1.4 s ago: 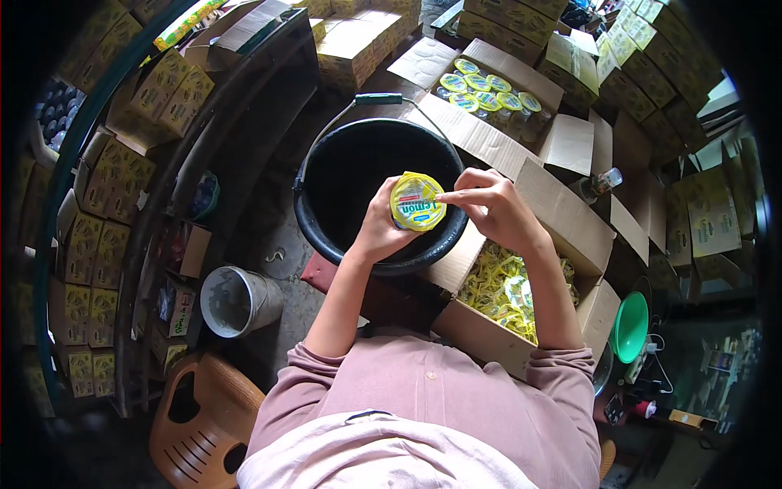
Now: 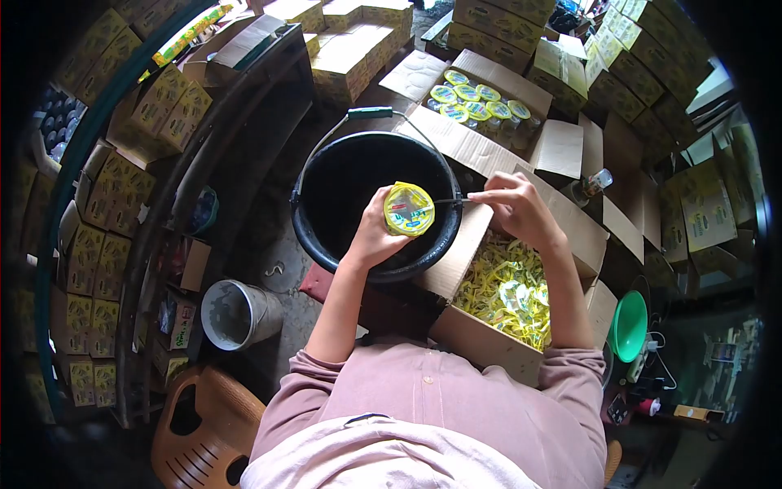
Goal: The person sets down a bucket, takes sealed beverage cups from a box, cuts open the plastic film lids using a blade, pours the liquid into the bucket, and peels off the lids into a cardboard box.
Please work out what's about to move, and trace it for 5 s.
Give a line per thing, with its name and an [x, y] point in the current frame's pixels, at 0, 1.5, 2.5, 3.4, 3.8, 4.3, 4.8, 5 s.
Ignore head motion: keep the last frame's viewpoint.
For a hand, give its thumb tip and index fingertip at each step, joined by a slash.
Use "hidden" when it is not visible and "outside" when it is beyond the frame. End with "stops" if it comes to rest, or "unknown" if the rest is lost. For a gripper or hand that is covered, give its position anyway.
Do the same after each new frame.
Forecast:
clear plastic beverage cup with yellow rim: [408, 210] [347, 209] [364, 228] [397, 182] [388, 193] [545, 268] [579, 291] [581, 295]
metal cutting blade: [450, 200] [575, 322] [599, 322] [605, 333] [603, 333] [591, 316] [605, 306] [603, 302]
yellow lemon-print film lid: [409, 209] [377, 213] [384, 231] [408, 176] [398, 189] [561, 247] [589, 290] [590, 294]
left hand: [418, 233]/[403, 193] [365, 214]/[362, 199] [385, 251]/[363, 221] [410, 197]/[389, 167] [406, 209]/[381, 180] [563, 280]/[554, 244] [571, 312]/[585, 270] [572, 318]/[587, 274]
right hand: [492, 205]/[473, 200] [571, 341]/[580, 328] [590, 340]/[597, 331] [598, 343]/[603, 337] [596, 343]/[601, 337] [584, 329]/[592, 318] [617, 320]/[618, 315] [612, 318]/[617, 309]

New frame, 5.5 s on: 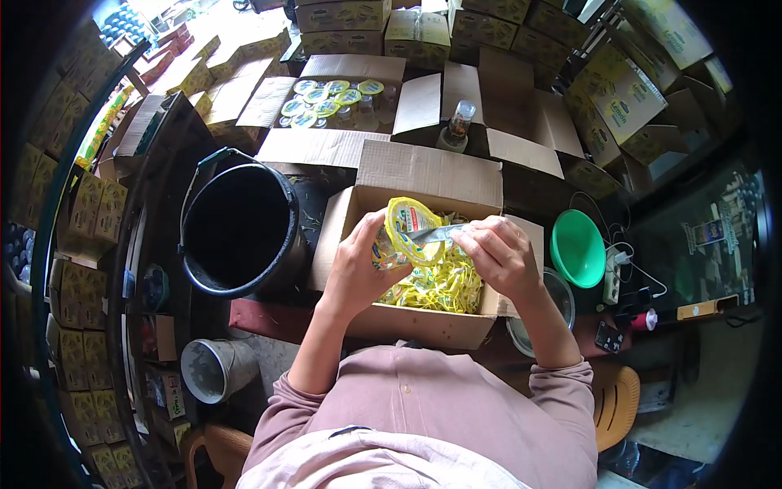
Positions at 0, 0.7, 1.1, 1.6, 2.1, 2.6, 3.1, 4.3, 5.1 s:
clear plastic beverage cup with yellow rim: [402, 236] [416, 249] [422, 259] [427, 296] [427, 256] [430, 286] [429, 302] [433, 309] [412, 247]
metal cutting blade: [437, 233] [443, 229] [448, 237] [449, 247] [456, 236] [451, 255] hidden hidden [463, 263]
yellow lemon-print film lid: [414, 231] [427, 241] [433, 252] [440, 275] [431, 246] [440, 274] [450, 280] [455, 289] hidden
left hand: [408, 266]/[392, 214] [429, 275]/[414, 237] [435, 291]/[429, 246] [425, 322]/[447, 295] [424, 287]/[425, 233] [435, 320]/[450, 288] [420, 327]/[456, 313] [413, 320]/[453, 323] [421, 289]/[428, 235]
right hand: [467, 251]/[461, 235] [455, 245]/[443, 227] [464, 250]/[451, 232] [459, 259]/[454, 236] [476, 247]/[467, 237] [462, 265]/[456, 247] [461, 263]/[456, 250] [459, 270]/[456, 257] [484, 273]/[467, 242]

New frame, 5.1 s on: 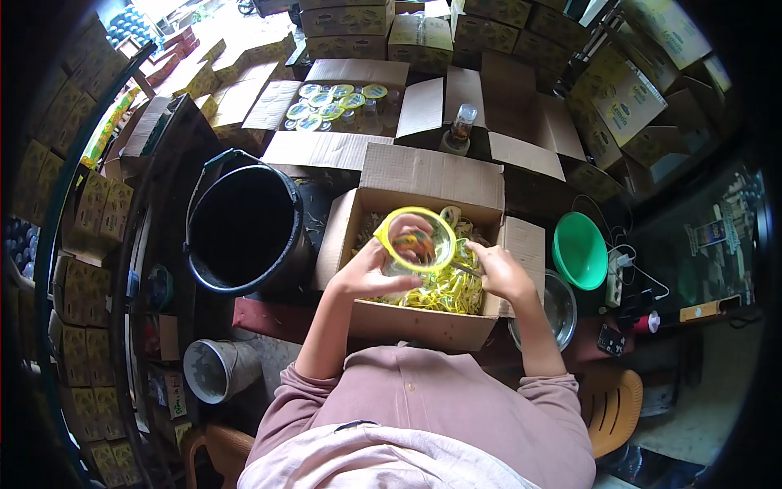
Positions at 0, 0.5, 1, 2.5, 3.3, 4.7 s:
clear plastic beverage cup with yellow rim: [413, 244] [400, 242] [402, 242] [420, 245] [424, 250] [430, 254]
metal cutting blade: [464, 263] [471, 230] [460, 249] [459, 251] [464, 236] [469, 240]
left hand: [421, 286]/[428, 233] [427, 270]/[393, 214] [428, 265]/[395, 220] [445, 274]/[439, 243] [448, 280]/[412, 230] [446, 286]/[420, 229]
right hand: [485, 273]/[468, 243] [465, 248]/[471, 235] [451, 269]/[465, 257] [453, 264]/[464, 254] [457, 253]/[469, 239] [466, 258]/[474, 244]

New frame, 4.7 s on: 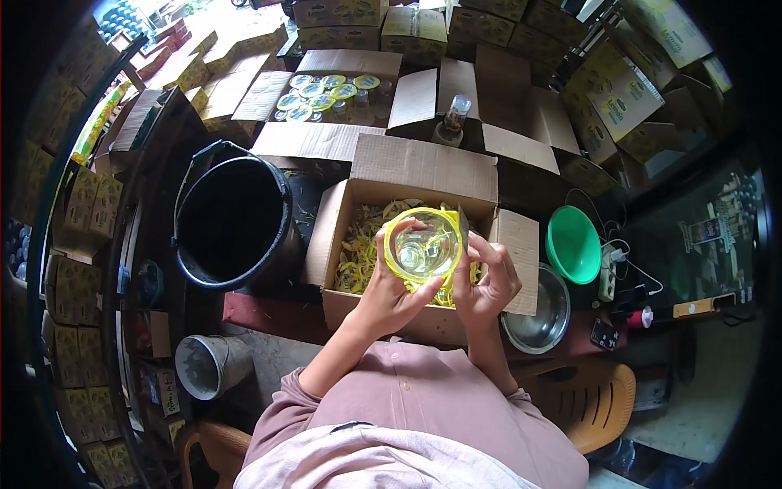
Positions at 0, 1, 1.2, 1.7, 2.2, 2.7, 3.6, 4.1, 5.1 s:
clear plastic beverage cup with yellow rim: [423, 247] [421, 242] [423, 246] [433, 258] [425, 253] [433, 265] [420, 247] [422, 247] [426, 250]
left hand: [439, 280]/[413, 221] [433, 275]/[412, 220] [436, 280]/[413, 222] [439, 294]/[426, 235] [426, 286]/[424, 229] [433, 303]/[436, 240] [434, 270]/[415, 214] [441, 277]/[419, 219] [442, 279]/[423, 221]
right hand: [461, 251]/[469, 236] [459, 259]/[467, 246] [463, 254]/[469, 238] [466, 250]/[472, 234] [463, 258]/[473, 246] [467, 254]/[476, 238] [458, 258]/[464, 242] [460, 259]/[468, 243] [466, 266]/[475, 252]

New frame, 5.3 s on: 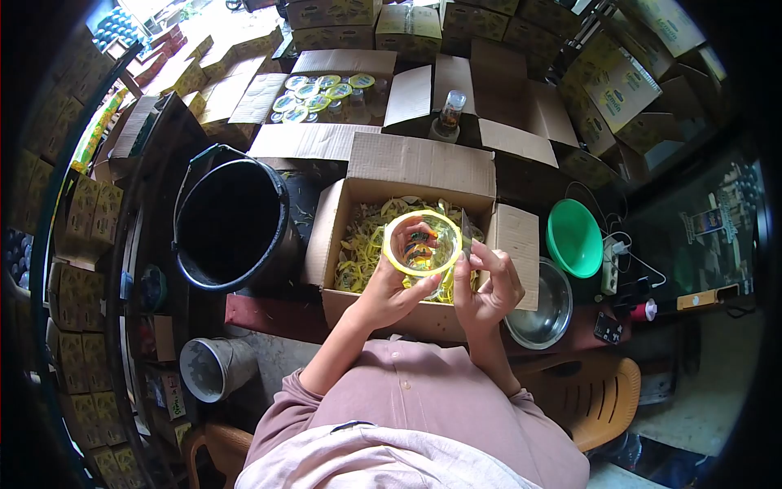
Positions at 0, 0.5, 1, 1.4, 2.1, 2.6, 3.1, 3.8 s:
left hand: [439, 279]/[420, 219] [440, 291]/[430, 231] [437, 282]/[425, 224] [434, 284]/[423, 226] [438, 289]/[429, 225] [441, 283]/[424, 222] stops

